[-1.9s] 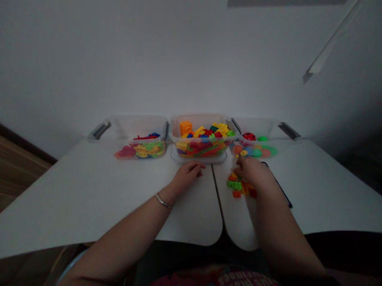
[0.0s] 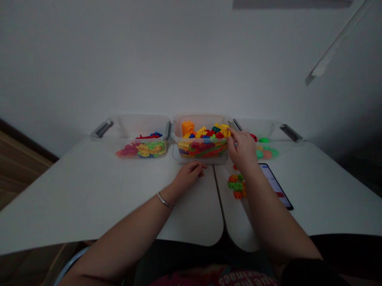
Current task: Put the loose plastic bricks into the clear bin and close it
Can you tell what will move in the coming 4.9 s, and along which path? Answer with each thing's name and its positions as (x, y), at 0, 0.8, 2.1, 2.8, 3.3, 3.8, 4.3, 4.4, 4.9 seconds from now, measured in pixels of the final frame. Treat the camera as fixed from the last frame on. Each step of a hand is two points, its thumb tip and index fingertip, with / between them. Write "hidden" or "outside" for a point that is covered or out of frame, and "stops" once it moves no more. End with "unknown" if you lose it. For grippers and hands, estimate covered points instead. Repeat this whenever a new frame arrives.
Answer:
small red-orange brick: (236, 167) (236, 167) (230, 166) (235, 145) (221, 138) hidden hidden hidden hidden
right hand: (230, 138)/(225, 129) (237, 147)/(237, 132) (229, 167)/(224, 165) (237, 148)/(232, 143) (220, 140)/(214, 131) (216, 148)/(213, 132) (225, 152)/(224, 135) (232, 153)/(231, 141) (231, 170)/(229, 168)

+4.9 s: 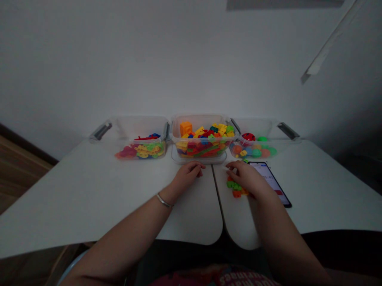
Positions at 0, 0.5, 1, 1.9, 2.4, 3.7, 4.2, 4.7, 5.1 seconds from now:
small amber brick: hidden hidden hidden (206, 167) (202, 167) (192, 158) (192, 158) (194, 159) (206, 134)
left hand: (200, 166)/(205, 169) (200, 166)/(204, 169) (200, 166)/(204, 169) (207, 171)/(207, 163) (206, 169)/(205, 167) (194, 156)/(193, 160) (190, 155)/(193, 159) (193, 160)/(199, 160) (194, 158)/(196, 162)
right hand: (229, 169)/(226, 167) (224, 171)/(219, 169) (224, 167)/(222, 165) (207, 174)/(209, 171) (202, 175)/(207, 166) (195, 145)/(192, 137) (199, 151)/(191, 147) (194, 164)/(191, 162) (206, 137)/(202, 133)

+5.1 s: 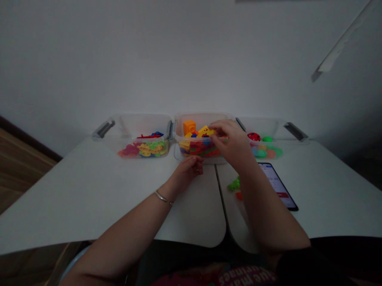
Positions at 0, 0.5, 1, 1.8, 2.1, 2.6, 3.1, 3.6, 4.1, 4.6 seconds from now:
green brick: (232, 187) (232, 187) (232, 187) (231, 184) (228, 176) (226, 140) hidden hidden hidden hidden
left hand: (198, 157)/(200, 161) (205, 170)/(208, 169) (205, 173)/(209, 173) stops
right hand: (212, 135)/(207, 131) (203, 144)/(201, 140) (218, 140)/(208, 131) (236, 184)/(229, 181) (228, 177)/(228, 178) (224, 142)/(220, 135) (204, 147)/(202, 130) (209, 149)/(204, 132) (239, 160)/(233, 154) (247, 178)/(240, 174)

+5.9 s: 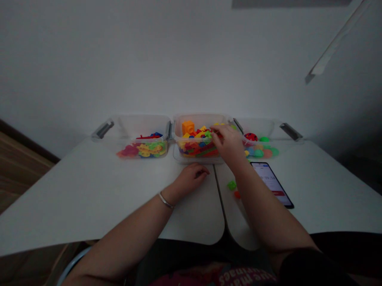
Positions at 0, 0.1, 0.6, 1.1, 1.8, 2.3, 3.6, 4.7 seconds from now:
green square brick: (232, 185) (232, 185) (232, 185) (232, 185) (231, 181) (225, 162) hidden hidden
right hand: (214, 133)/(209, 131) (212, 135)/(208, 136) (209, 145)/(207, 137) (229, 155)/(223, 145) (233, 184)/(225, 178) (225, 167)/(223, 159) (212, 148)/(211, 131) (240, 194)/(233, 190)

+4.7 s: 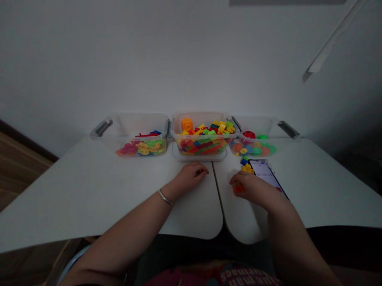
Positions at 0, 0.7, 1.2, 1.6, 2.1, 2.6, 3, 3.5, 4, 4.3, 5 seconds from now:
dark orange brick: (238, 188) (223, 173) (215, 172) (209, 170) (189, 131) hidden hidden hidden hidden hidden hidden
golden yellow brick: hidden hidden hidden hidden hidden hidden hidden (239, 182) (231, 182) (226, 173) (207, 131)
left hand: (205, 174)/(208, 175) (205, 174)/(208, 175) (210, 173)/(211, 171) (211, 173)/(211, 170) (188, 134)/(192, 130) (200, 132)/(194, 138) (200, 133)/(195, 137) (224, 172)/(227, 166) (234, 187)/(227, 177) (217, 175)/(222, 164) (205, 132)/(207, 122)
right hand: (238, 190)/(230, 186) (222, 173)/(217, 167) (214, 176)/(212, 170) (217, 181)/(214, 172) (226, 189)/(221, 181) (228, 190)/(222, 183) (230, 190)/(222, 181) (235, 184)/(231, 171) (228, 189)/(229, 180) (233, 187)/(230, 180) (229, 189)/(224, 187)

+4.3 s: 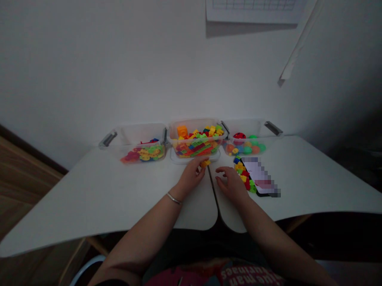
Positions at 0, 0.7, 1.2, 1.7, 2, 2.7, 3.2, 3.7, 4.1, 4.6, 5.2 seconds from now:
golden yellow brick: (206, 163) (189, 133) hidden hidden hidden hidden hidden hidden hidden hidden hidden
handful of mixed-color bricks: (244, 176) (244, 176) (244, 176) (242, 173) (240, 173) (228, 172) (225, 177) (217, 175) (214, 172) (204, 169) (204, 166)
left hand: (204, 168)/(208, 159) (191, 134)/(192, 127) (195, 137)/(192, 140) (199, 147)/(196, 132) (199, 162)/(205, 151) (197, 169)/(203, 165) (198, 172)/(203, 166) (202, 177)/(209, 167) (205, 178)/(211, 168) (197, 172)/(206, 164) (191, 169)/(196, 162)
right hand: (218, 178)/(216, 172) (216, 180)/(212, 179) (216, 181)/(212, 180) (228, 174)/(231, 163) (224, 175)/(227, 163) (214, 170)/(225, 160) (229, 183)/(238, 171) (212, 182)/(216, 164) (210, 174)/(211, 164) (201, 171)/(200, 164) (207, 168)/(206, 162)

